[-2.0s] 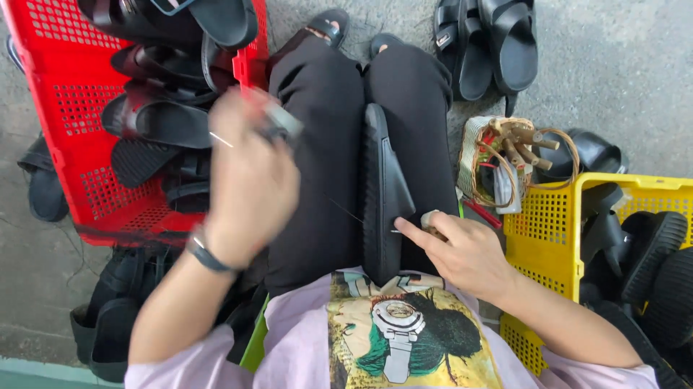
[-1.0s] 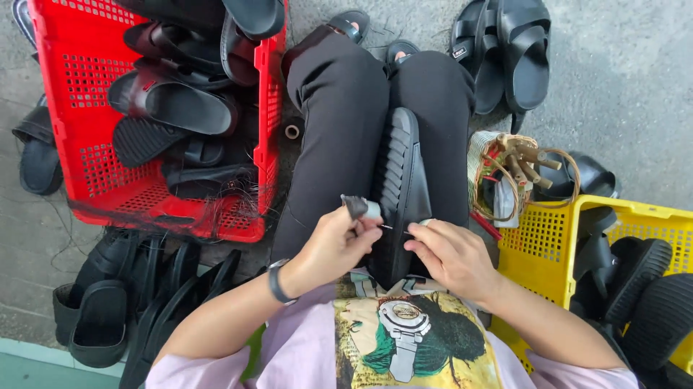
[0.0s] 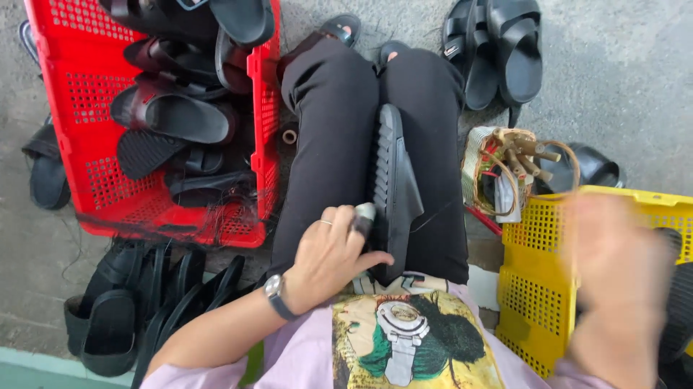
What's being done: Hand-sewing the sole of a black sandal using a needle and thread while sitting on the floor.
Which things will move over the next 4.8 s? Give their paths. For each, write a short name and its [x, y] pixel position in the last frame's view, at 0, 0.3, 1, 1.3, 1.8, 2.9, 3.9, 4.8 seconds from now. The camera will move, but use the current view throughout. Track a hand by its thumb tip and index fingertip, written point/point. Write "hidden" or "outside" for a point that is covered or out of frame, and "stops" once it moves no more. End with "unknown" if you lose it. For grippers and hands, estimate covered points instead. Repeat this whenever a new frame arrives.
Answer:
wooden-handled sewing awl: [447, 256] [450, 258] [436, 225] [422, 220] [411, 226] hidden [438, 217] [416, 214]
thin black thread: hidden hidden hidden hidden [375, 217] [447, 208] hidden [378, 211]
left hand: [392, 264]/[358, 237] [382, 229]/[389, 242] [367, 210]/[375, 173] [394, 228]/[381, 179] [375, 227]/[377, 220] [388, 246]/[350, 236] [384, 223]/[381, 171] [381, 226]/[372, 224]
right hand: [576, 211]/[575, 209] [433, 249]/[420, 232] [434, 231]/[404, 216] [419, 229]/[399, 214] [403, 231]/[402, 212] [473, 228]/[481, 194] [433, 218]/[407, 205] [419, 226]/[408, 214]

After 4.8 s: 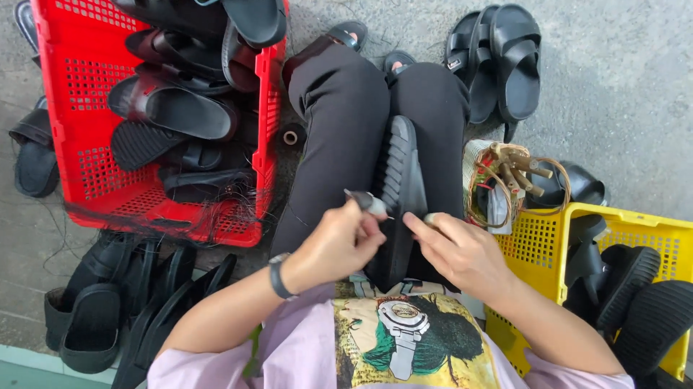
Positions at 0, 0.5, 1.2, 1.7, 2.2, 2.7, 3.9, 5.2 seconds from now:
black slide sandal: [400, 201] [403, 201] [414, 197] [405, 195] [399, 200] [394, 202] [406, 198] [398, 201]
wooden-handled sewing awl: [422, 225] [428, 245] [460, 258] [445, 222] [420, 218] [415, 220] [647, 216] [441, 214]
thin black thread: [384, 219] [410, 239] [387, 212] [370, 192] [376, 201] [382, 210] [444, 214] hidden
left hand: [387, 235]/[378, 232] [400, 251]/[386, 259] [395, 183]/[409, 203] [312, 134]/[327, 123] [398, 224]/[387, 183] [380, 219]/[376, 213] [392, 241]/[365, 238] [395, 220]/[384, 180]
right hand: [425, 236]/[415, 224] [443, 253]/[430, 239] [438, 249]/[426, 239] [439, 222]/[414, 208] [418, 225]/[405, 209] [414, 229]/[412, 210] [611, 216]/[612, 209] [439, 220]/[412, 201]

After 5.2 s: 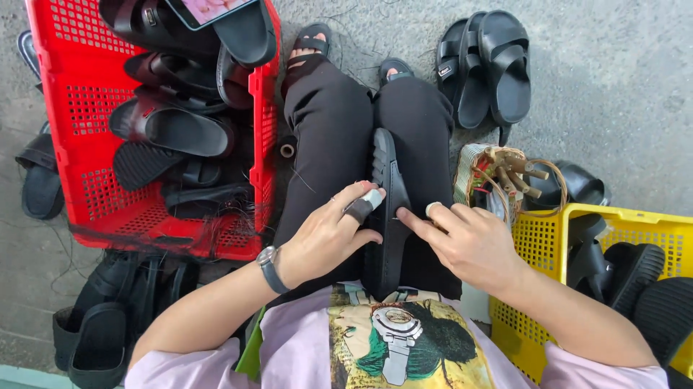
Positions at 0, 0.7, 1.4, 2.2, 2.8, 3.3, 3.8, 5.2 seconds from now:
black slide sandal: [387, 213] [387, 215] [393, 212] [394, 206] [396, 208] [396, 200] [391, 206] [394, 208]
wooden-handled sewing awl: [431, 223] [410, 224] [427, 230] [431, 228] [447, 253] [440, 214] [426, 212] [612, 204]
thin black thread: hidden [377, 220] [314, 219] [319, 213] [344, 199] [369, 186] hidden [434, 212]
left hand: [387, 231]/[373, 192] [371, 229]/[374, 223] [392, 243]/[375, 258] [398, 251]/[382, 262] [386, 225]/[384, 234] [330, 96]/[310, 110] [392, 218]/[380, 180] [400, 238]/[381, 230]
right hand: [430, 229]/[402, 211] [407, 230]/[401, 212] [434, 242]/[423, 232] [430, 235]/[425, 230] [428, 243]/[415, 233] [427, 225]/[409, 202] [425, 220]/[403, 202] [595, 201]/[588, 187]

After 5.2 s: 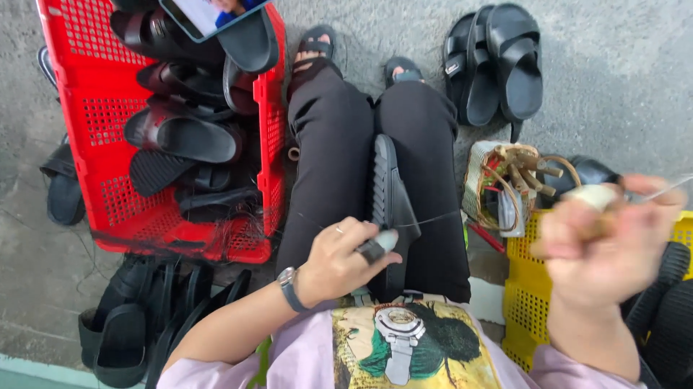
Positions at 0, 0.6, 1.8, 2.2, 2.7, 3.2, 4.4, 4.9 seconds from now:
black slide sandal: [392, 215] [387, 209] [387, 217] [391, 212] [392, 213] [396, 202] [387, 210] [386, 218]
wooden-handled sewing awl: [615, 212] [438, 228] [410, 215] [482, 213] [595, 205] [459, 236] [410, 205] [415, 217]
thin black thread: [431, 219] [371, 166] [376, 211] [429, 208] [434, 214] hidden hidden [377, 210]
left hand: [398, 245]/[379, 237] [367, 90]/[382, 140] [372, 223]/[374, 208] [397, 221]/[399, 206] [399, 241]/[376, 231] [382, 176]/[408, 197] [393, 209]/[373, 175] [376, 219]/[373, 206]
right hand: [597, 208]/[590, 193] [419, 224]/[406, 219] [407, 220]/[403, 204] [470, 231]/[439, 209] [578, 208]/[566, 192] [432, 229]/[422, 227] [413, 210]/[398, 194] [413, 224]/[404, 206]

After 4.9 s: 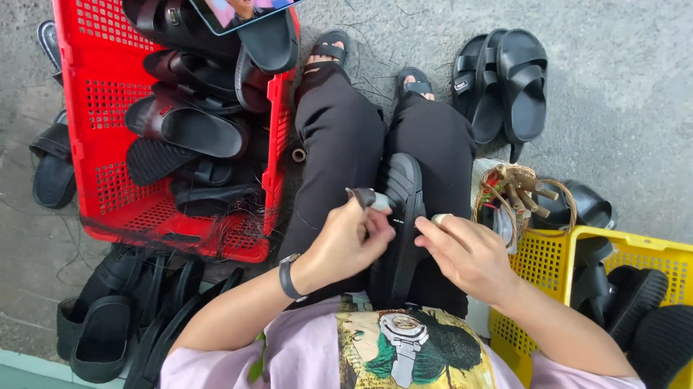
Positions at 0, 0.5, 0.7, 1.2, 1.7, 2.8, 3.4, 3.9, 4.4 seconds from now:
black slide sandal: [400, 229] [408, 232] [405, 231] [414, 237] [409, 229] [406, 229] [411, 234] [407, 233] [403, 233]
wooden-handled sewing awl: [428, 229] [448, 238] [454, 245] [472, 264] [454, 225] [457, 230] [492, 232] [528, 234] [455, 247]
thin black thread: [390, 220] [326, 219] [451, 236] [411, 221] [374, 207] hidden [452, 236] [453, 206] [395, 170]
left hand: [387, 228]/[386, 216] [406, 257]/[394, 265] [407, 256]/[398, 260] [402, 206]/[418, 227] [362, 170]/[350, 156] [399, 228]/[400, 212] [414, 250]/[400, 250] [403, 249]/[376, 219] [378, 75]/[401, 122]
right hand: [424, 236]/[418, 219] [449, 255]/[434, 241] [555, 256]/[538, 236] [444, 256]/[435, 250] [450, 230]/[418, 214] [461, 238]/[436, 216] [458, 256]/[445, 239] [493, 253]/[516, 205] [435, 233]/[420, 233]

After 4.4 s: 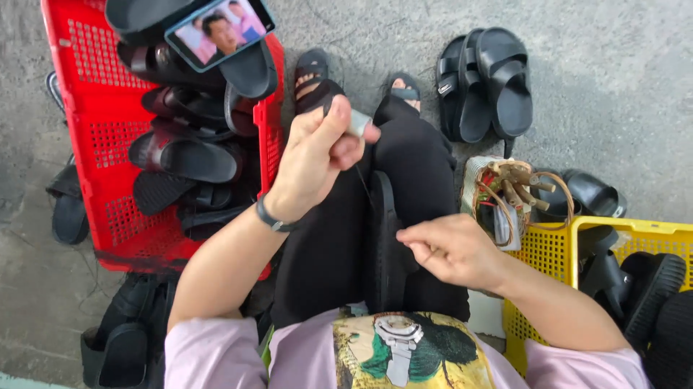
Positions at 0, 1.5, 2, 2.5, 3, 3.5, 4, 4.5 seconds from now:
black slide sandal: [384, 242] [394, 256] [387, 230] [381, 232] [386, 226] [391, 228] [385, 218] [383, 225]
wooden-handled sewing awl: [435, 252] [439, 245] [412, 211] [420, 221] [446, 238] [455, 213] [439, 216] [433, 201]
thin black thread: [364, 184] hidden hidden [375, 210] [313, 206] [337, 179] [367, 146] hidden
left hand: [337, 99]/[366, 139] [392, 249]/[385, 207] [392, 223]/[374, 189] [372, 229]/[377, 218] [390, 220]/[402, 218] [398, 239]/[354, 231] [349, 67]/[376, 103] [381, 215]/[367, 171]
right hand: [415, 240]/[401, 241] [438, 248]/[409, 230] [419, 223]/[395, 206] [407, 226]/[406, 208] [456, 243]/[430, 228] [465, 225]/[458, 186] [414, 207]/[400, 206] [430, 207]/[394, 193]

